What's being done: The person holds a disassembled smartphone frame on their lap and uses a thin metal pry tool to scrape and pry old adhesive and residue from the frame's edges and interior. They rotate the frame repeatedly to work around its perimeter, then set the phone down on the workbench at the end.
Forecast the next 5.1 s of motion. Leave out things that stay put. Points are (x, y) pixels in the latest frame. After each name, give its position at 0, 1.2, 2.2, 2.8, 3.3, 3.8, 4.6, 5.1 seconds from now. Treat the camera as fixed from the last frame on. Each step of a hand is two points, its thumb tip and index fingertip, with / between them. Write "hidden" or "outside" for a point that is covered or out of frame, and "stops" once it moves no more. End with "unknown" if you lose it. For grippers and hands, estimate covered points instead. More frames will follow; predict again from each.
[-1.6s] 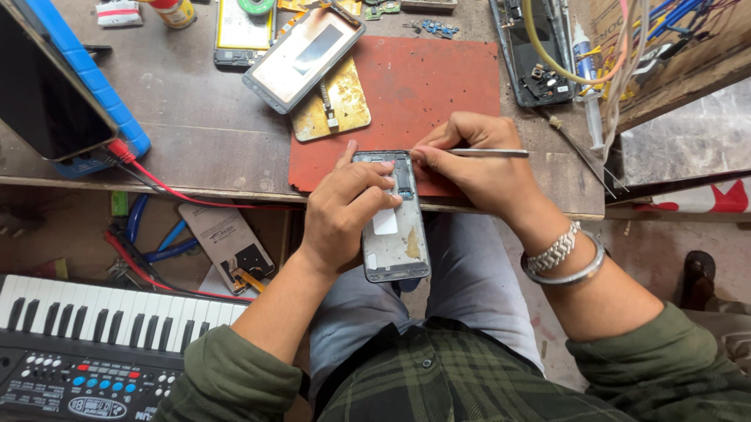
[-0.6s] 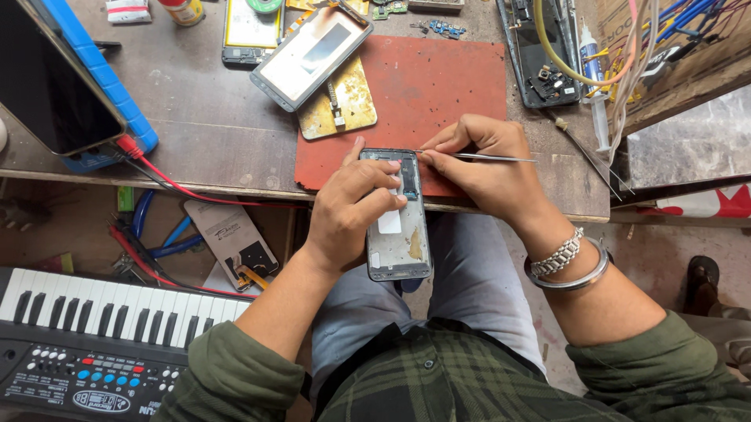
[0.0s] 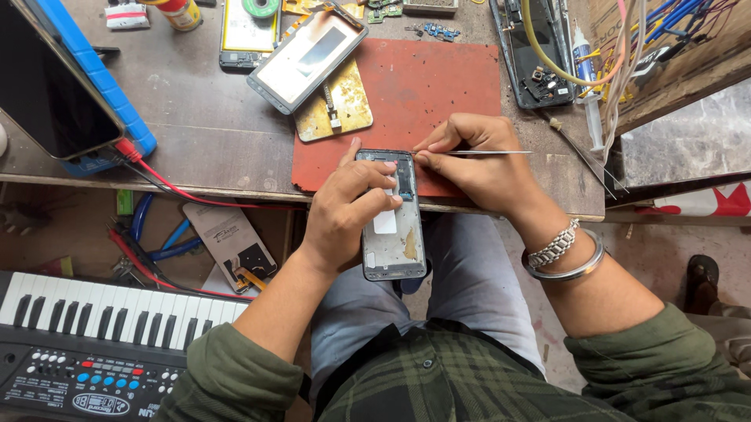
gray disassembled smartphone frame: (391, 215) (369, 211) (371, 212) stops
thin metal tweezers: (475, 152) (476, 165) (481, 156) (470, 164) (475, 158) (462, 154) (471, 131) (453, 135)
left hand: (392, 204)/(389, 204) (382, 205)/(374, 198) (384, 206)/(374, 200) (383, 206)/(373, 202) (384, 207)/(376, 199) (383, 205)/(375, 201) (385, 212)/(377, 208) (384, 211)/(376, 207)
right hand: (425, 156)/(434, 157) (427, 164)/(439, 162) (427, 162)/(440, 161) (421, 164)/(432, 163) (420, 161)/(433, 162) (412, 161)/(426, 161) (407, 157)/(430, 154) (400, 153)/(416, 152)

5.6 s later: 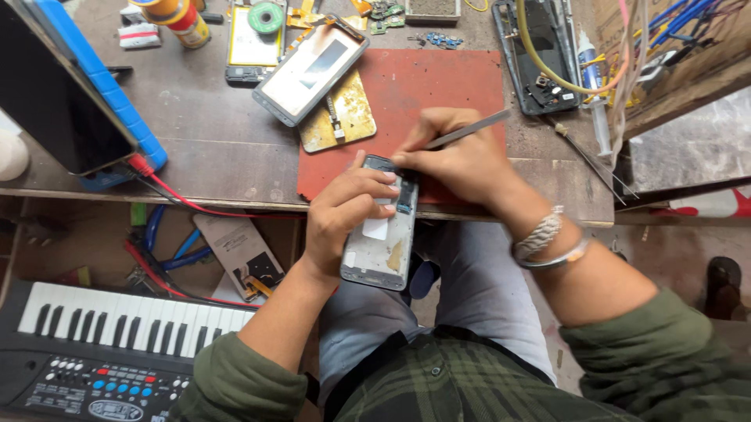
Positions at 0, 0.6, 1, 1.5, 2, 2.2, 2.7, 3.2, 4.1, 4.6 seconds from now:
gray disassembled smartphone frame: (381, 222) (383, 222) (378, 223) (364, 226) (362, 224) (368, 220) (380, 225) stops
thin metal tweezers: (458, 134) (482, 140) (515, 149) (467, 195) (472, 192) (479, 170) (487, 191) (474, 204) (473, 206) (467, 207)
right hand: (402, 161)/(419, 158) (415, 152)/(433, 156) (462, 126)/(466, 116) (408, 187)/(431, 174) (424, 150)/(451, 160) (430, 162)/(460, 141) (444, 182)/(451, 182) (434, 193)/(446, 195) (435, 196)/(444, 197) (431, 190)/(436, 190)

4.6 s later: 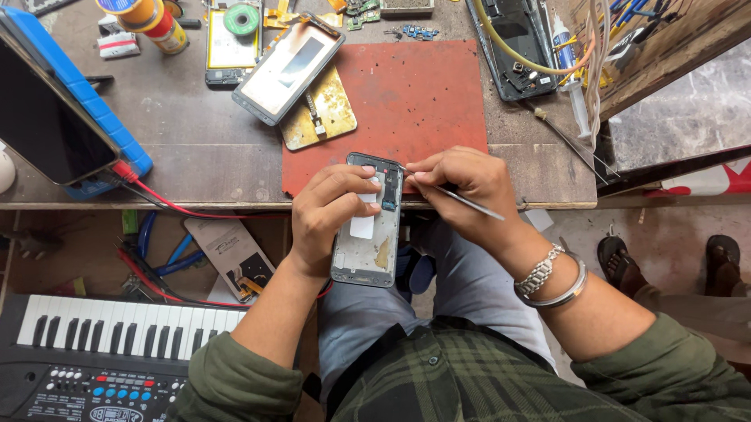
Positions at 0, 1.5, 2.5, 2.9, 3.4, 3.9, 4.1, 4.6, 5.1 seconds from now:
gray disassembled smartphone frame: (368, 219) (368, 216) (349, 221) (346, 206) (343, 177) (343, 189) stops
thin metal tweezers: (455, 197) (453, 168) (431, 163) (462, 159) (436, 210) (484, 150) (451, 173) (453, 194) (450, 192)
left hand: (377, 213)/(365, 209) (374, 211)/(362, 209) (378, 213)/(354, 210) (375, 198)/(354, 195) (387, 203)/(346, 141) (389, 206)/(332, 156) (386, 207)/(327, 158) (384, 204)/(327, 160) (381, 201)/(329, 159)
right hand: (419, 183)/(424, 182) (410, 164)/(418, 170) (400, 155)/(419, 157) (415, 154)/(449, 146) (402, 184)/(426, 197) (467, 125)/(456, 112) (429, 168)/(432, 161) (425, 182)/(436, 183) (425, 181)/(438, 183)

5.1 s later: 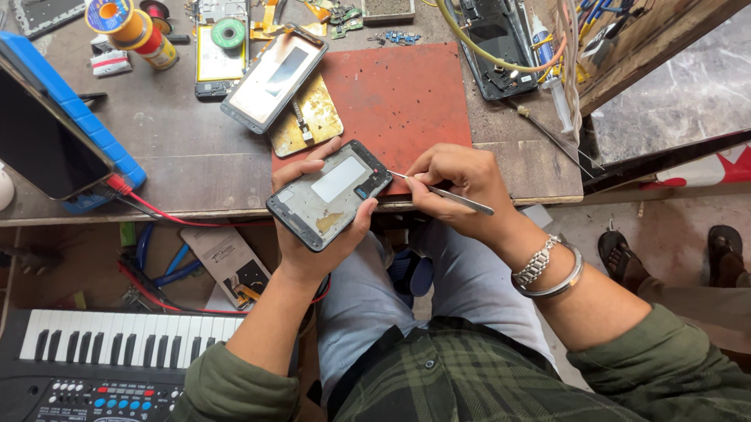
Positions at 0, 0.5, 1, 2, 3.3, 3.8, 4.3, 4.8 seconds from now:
right hand: (416, 183)/(429, 184) (414, 185)/(438, 189) (413, 178)/(422, 183) (412, 186)/(429, 189) (408, 175)/(415, 177) (407, 179)/(420, 181) (405, 174)/(412, 174) (409, 174)/(416, 176)

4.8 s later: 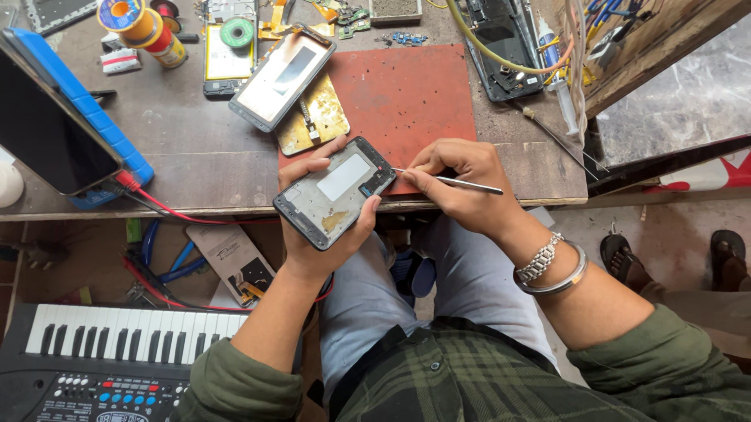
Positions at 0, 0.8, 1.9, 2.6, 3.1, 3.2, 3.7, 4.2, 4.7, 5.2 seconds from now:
gray disassembled smartphone frame: (336, 192) (337, 196) (348, 199) (355, 202) (350, 198) stops
thin metal tweezers: (448, 181) (454, 170) (464, 178) (484, 177) (465, 188) (467, 190) (462, 177) (463, 171) stops
left hand: (375, 201)/(325, 165) (381, 208)/(327, 171) (392, 224)/(335, 173) (404, 224)/(345, 176) (396, 219)/(340, 168) stops
right hand: (414, 175)/(421, 176) (421, 154)/(415, 128) (420, 173)/(454, 174) (467, 141)/(424, 144) (431, 175)/(439, 174) (429, 177)/(446, 181) (423, 174)/(431, 177) (433, 174)/(436, 173) (427, 178)/(433, 182) (428, 174)/(432, 178)

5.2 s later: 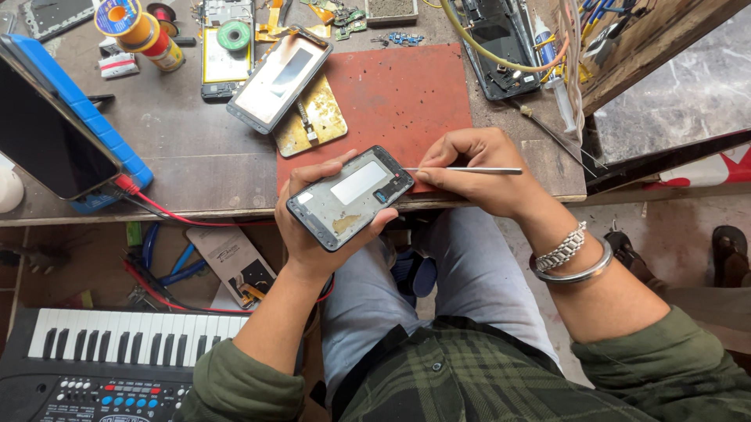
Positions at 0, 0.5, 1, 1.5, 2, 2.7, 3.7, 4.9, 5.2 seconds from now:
gray disassembled smartphone frame: (350, 197) (349, 198) (350, 197) (351, 197) (349, 197) (351, 198) (355, 199) (358, 202) (372, 213)
thin metal tweezers: (464, 170) (462, 168) (462, 168) (465, 169) (463, 159) (463, 164) (468, 159) (485, 167) (465, 173)
left hand: (396, 215)/(342, 167) (398, 214)/(342, 165) (394, 214)/(339, 168) (396, 213)/(342, 168) (396, 212)/(341, 164) (393, 214)/(338, 171) (397, 232)/(337, 178) (393, 230)/(340, 174) (405, 247)/(356, 184)
right hand: (427, 173)/(430, 177) (427, 172)/(431, 175) (421, 172)/(427, 177) (417, 172)/(426, 177) (419, 169)/(424, 171) (415, 166)/(421, 172) (429, 153)/(423, 136) (434, 164)/(462, 154) (424, 156)/(446, 159)

